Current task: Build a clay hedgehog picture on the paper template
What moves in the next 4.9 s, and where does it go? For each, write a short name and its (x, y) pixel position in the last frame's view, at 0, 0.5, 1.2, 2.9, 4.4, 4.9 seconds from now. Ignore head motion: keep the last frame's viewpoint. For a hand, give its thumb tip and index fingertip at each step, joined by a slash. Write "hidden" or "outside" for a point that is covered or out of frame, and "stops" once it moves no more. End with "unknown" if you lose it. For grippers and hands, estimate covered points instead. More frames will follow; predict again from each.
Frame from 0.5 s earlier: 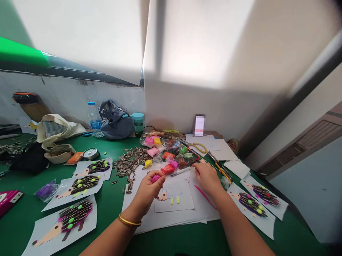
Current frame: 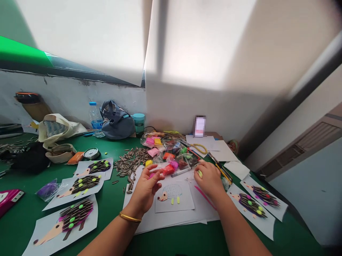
magenta clay piece: (161, 176) hidden hidden hidden (172, 183) (171, 180)
left hand: (161, 171)/(156, 166) (170, 180)/(175, 174) (176, 178)/(174, 165) (175, 181)/(188, 187) (173, 186)/(174, 181) (173, 185)/(171, 173)
right hand: (197, 171)/(196, 172) (156, 204)/(154, 177) (138, 241)/(133, 197) (156, 207)/(153, 177) (171, 186)/(168, 185) (171, 185)/(165, 180)

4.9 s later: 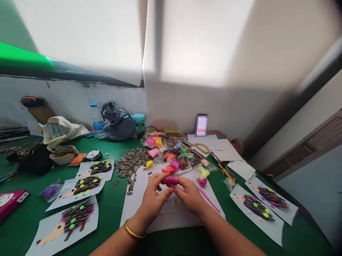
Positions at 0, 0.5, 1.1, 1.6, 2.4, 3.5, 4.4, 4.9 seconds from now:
magenta clay piece: (171, 181) (171, 184) (171, 186) (170, 185) (170, 188) (170, 185) (172, 189) (168, 187)
left hand: (173, 186)/(170, 174) (172, 186)/(168, 171) (171, 186)/(173, 186) (171, 186)/(173, 186) (172, 187)/(174, 187) (171, 185)/(172, 177) (172, 188)/(175, 186) (171, 185)/(172, 188)
right hand: (170, 186)/(165, 182) (171, 188)/(166, 187) (170, 191)/(172, 192) (169, 190)/(167, 189) (170, 191)/(171, 193) (173, 189)/(172, 190) (173, 192)/(174, 194) (168, 193)/(172, 196)

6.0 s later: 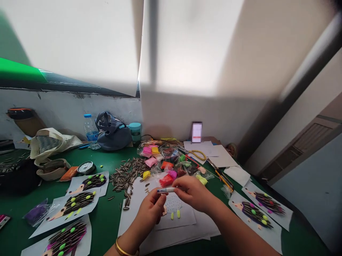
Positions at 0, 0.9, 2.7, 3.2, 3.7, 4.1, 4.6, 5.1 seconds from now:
magenta clay piece: (157, 203) (153, 219) hidden hidden (151, 207) (155, 209) (160, 212) (161, 207)
white marker pen: (169, 190) (215, 153) (178, 120) (180, 118) (167, 142) (176, 179) (178, 191) (175, 195)
gray marker cap: (161, 191) hidden hidden hidden (153, 188) (162, 195) (162, 196) (164, 200)
left hand: (166, 193)/(168, 197) (160, 194)/(159, 214) unknown
right hand: (176, 190)/(174, 192) (212, 148)/(208, 159) (179, 122)/(176, 118) (181, 121)/(179, 117) (171, 143)/(169, 140) (181, 178)/(182, 177) (184, 186)/(186, 188) (178, 187)/(181, 194)

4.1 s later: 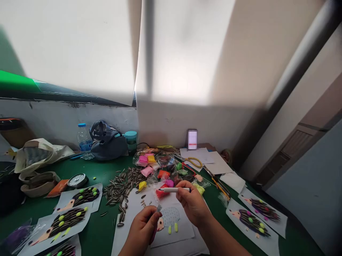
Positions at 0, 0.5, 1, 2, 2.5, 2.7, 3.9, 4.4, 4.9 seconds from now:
magenta clay piece: (152, 224) (157, 227) (159, 222) (162, 212) (164, 211) (164, 213) (165, 221) stops
white marker pen: (174, 190) (176, 202) (172, 208) (187, 195) stops
gray marker cap: (159, 208) (159, 209) (161, 213) (180, 190) stops
left hand: (159, 210)/(160, 217) (160, 211)/(156, 225) (160, 217)/(157, 227) (165, 209)/(162, 203) (162, 205)/(163, 206) (163, 207)/(164, 205) (163, 212)/(167, 208) (166, 213)/(168, 208) (163, 209)/(165, 209)
right hand: (178, 189)/(179, 188) (182, 197)/(184, 199) (175, 199)/(179, 205) (188, 200)/(186, 202) (165, 206)/(163, 210) (165, 211)/(164, 214) (167, 213)/(167, 218) (168, 213)/(167, 216) (167, 213)/(165, 215)

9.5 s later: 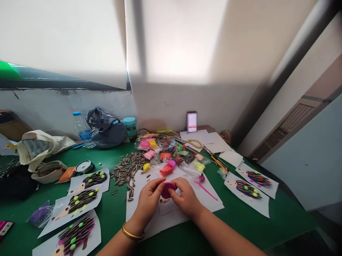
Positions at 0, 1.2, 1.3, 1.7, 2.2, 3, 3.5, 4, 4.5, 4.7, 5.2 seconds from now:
magenta clay piece: (168, 190) (172, 191) (171, 192) (169, 191) (166, 192) (169, 201) (166, 196) (167, 197) (167, 196) (169, 197) (167, 193)
left hand: (164, 184)/(166, 181) (169, 190)/(171, 181) (169, 190)/(172, 184) (168, 189)/(170, 181) (170, 189)/(170, 185) (173, 192)/(172, 193) (169, 187)/(168, 189) (169, 187)/(171, 187) (169, 187)/(170, 190) (171, 188)/(171, 191) (168, 185)/(169, 187)
right hand: (169, 189)/(169, 191) (173, 187)/(171, 189) (172, 188)/(170, 190) (172, 191)/(169, 189) (173, 191)/(167, 183) (174, 193)/(164, 190) (171, 192)/(165, 188) (172, 192)/(166, 186) (174, 194)/(167, 183) (175, 193)/(166, 186) (173, 192)/(166, 182)

